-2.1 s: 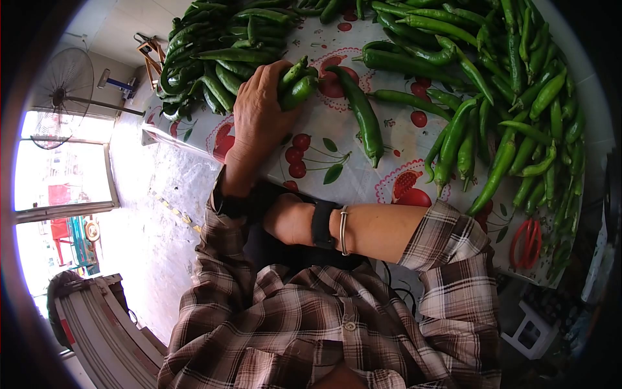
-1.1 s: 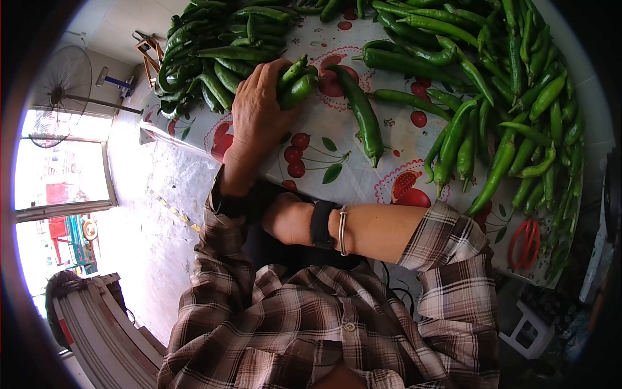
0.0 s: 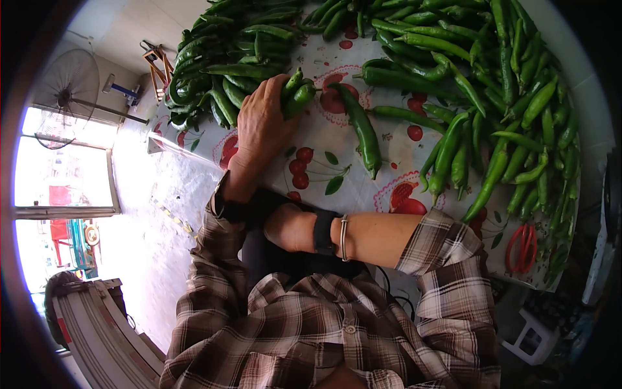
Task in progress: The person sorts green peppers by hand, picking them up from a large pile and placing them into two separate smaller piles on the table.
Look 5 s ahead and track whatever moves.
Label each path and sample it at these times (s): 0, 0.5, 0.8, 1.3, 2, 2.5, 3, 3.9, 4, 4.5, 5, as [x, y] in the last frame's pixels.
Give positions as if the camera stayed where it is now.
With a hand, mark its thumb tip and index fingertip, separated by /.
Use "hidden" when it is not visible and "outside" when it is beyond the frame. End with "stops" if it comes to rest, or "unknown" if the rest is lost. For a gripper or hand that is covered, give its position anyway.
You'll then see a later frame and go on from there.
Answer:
handful of green peppers: [296, 97] [295, 105] [247, 49] [242, 43] hidden hidden hidden [235, 55] stops
small thin green pepper: hidden hidden hidden hidden hidden hidden [280, 42] [305, 104] [300, 111] [191, 108] [204, 101]
left hand: [300, 106]/[288, 77] [286, 119]/[288, 87] [246, 69]/[244, 27] [239, 57]/[234, 22] [253, 67]/[257, 40] [264, 61]/[269, 56] [283, 27]/[289, 27] [298, 96]/[319, 77] [293, 106]/[313, 84] [194, 113]/[201, 97] [225, 94]/[233, 77]
right hand: [274, 232]/[273, 229] [278, 234]/[276, 233] [288, 236]/[287, 233] [290, 239]/[288, 235] [289, 239]/[287, 234] [289, 240]/[286, 236] [289, 242]/[286, 239] [285, 236]/[286, 236] stops

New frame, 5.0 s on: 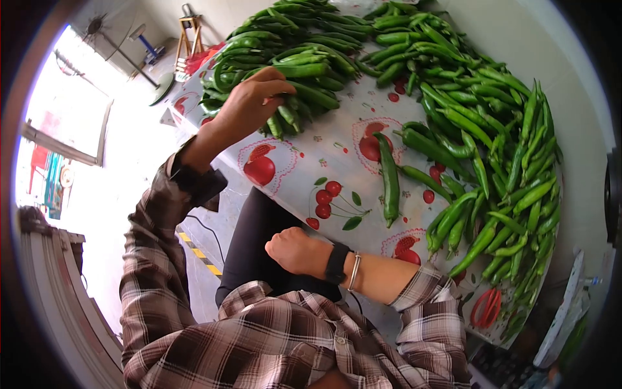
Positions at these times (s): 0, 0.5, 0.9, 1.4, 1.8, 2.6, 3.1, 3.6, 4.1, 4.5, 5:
small thin green pepper: [258, 101] [270, 101] [279, 100] stops
large dark green pepper with curved stem: [390, 180] [390, 180] [395, 193] [430, 149] [431, 151] [380, 51] [338, 44] [326, 41] stops
large straight dark green pepper: [434, 152] [434, 152] [434, 152] [445, 154] [453, 155] [390, 46] [348, 40] hidden hidden hidden hidden
slender green pepper: [426, 180] [426, 180] [426, 180] [426, 180] [426, 180] [426, 180] [426, 180] [426, 180] [430, 165] [374, 118] [305, 112]
left hand: [279, 102]/[294, 90] [317, 127]/[337, 112] [392, 198]/[411, 199] [418, 157]/[429, 140] [414, 142]/[423, 124] [372, 66]/[413, 28] [322, 37]/[346, 27] [397, 106]/[414, 97] [413, 159]/[425, 152] [358, 130]/[366, 126] [312, 132]/[327, 105]
right hand: [282, 254]/[280, 253] [289, 259]/[283, 252] [286, 260]/[279, 252] [281, 259]/[280, 256] [283, 259]/[282, 256] [283, 258]/[281, 255] [283, 259]/[280, 258] [281, 259]/[279, 256] [280, 256]/[276, 253] [267, 257]/[269, 249] [247, 231]/[245, 233]

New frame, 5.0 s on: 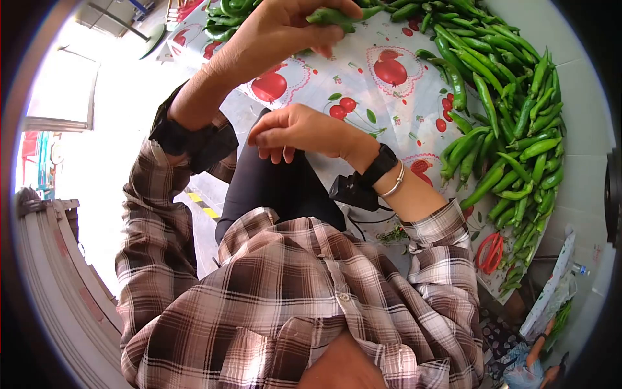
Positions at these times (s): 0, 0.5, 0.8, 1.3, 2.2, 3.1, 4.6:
slender green pepper: [332, 18] [354, 5] [407, 53] [404, 61] [408, 73] [407, 63] [393, 53]
long light green pepper: [486, 184] [486, 184] [483, 187] [479, 192] [414, 84] [417, 74] [398, 57]
plump green pepper: [460, 153] [460, 153] [460, 153] [460, 153] hidden [458, 150] [416, 62]
short green pepper: [469, 161] [469, 161] [469, 161] [469, 161] hidden hidden [433, 51]
left hand: [342, 31]/[357, 12] [377, 0]/[376, 13] [444, 55]/[438, 60] [433, 52]/[432, 64] [437, 56]/[435, 69] [429, 43]/[428, 54] [420, 35]/[426, 39]
right hand: [258, 143]/[253, 148] [378, 86]/[356, 89] [472, 147]/[461, 138] [488, 192]/[492, 189] [424, 71]/[432, 64] [466, 163]/[453, 133] [417, 38]/[416, 35]

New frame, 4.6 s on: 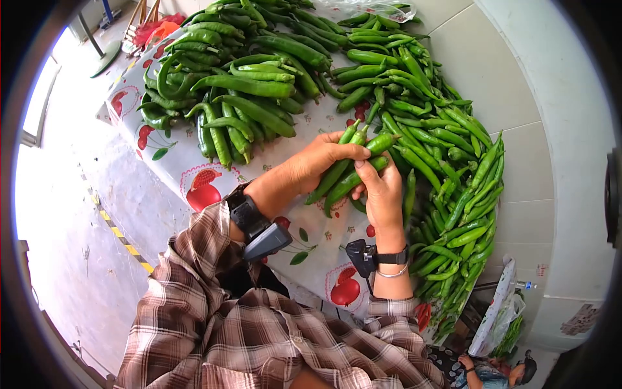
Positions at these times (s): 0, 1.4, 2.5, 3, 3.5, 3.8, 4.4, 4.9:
slender green pepper: [332, 159] [327, 173] [359, 65] hidden hidden hidden hidden hidden
long light green pepper: [337, 168] [343, 171] [364, 60] hidden hidden hidden hidden hidden
plump green pepper: [356, 177] [357, 169] [378, 62] hidden hidden hidden hidden hidden
short green pepper: [375, 164] [371, 152] [383, 63] hidden hidden hidden hidden hidden
thin curved green pepper: hidden hidden hidden hidden [403, 261] [403, 261] [403, 263] [393, 230]
left hand: [365, 154]/[371, 151] [353, 117]/[374, 150] [345, 116]/[378, 147] [352, 131]/[365, 142] [348, 125]/[354, 135] [347, 125]/[356, 134] [346, 125]/[355, 133] [353, 128]/[363, 139]
right hand: [361, 158]/[361, 146] [386, 182]/[380, 147] [355, 85]/[360, 58] [332, 32]/[339, 26] [429, 223]/[427, 222] [422, 273]/[423, 260] [402, 274]/[390, 256] [394, 213]/[395, 205]

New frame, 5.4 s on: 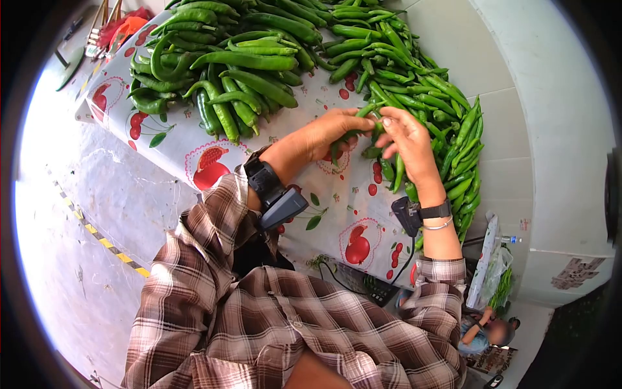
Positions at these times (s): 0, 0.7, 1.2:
curved dark green pepper: [376, 131] [372, 128] [390, 109]
left hand: [373, 120]/[373, 122] [361, 102]/[365, 115] [360, 102]/[369, 113]
right hand: [385, 123]/[382, 116] [372, 147]/[380, 136] [385, 114]/[387, 104]

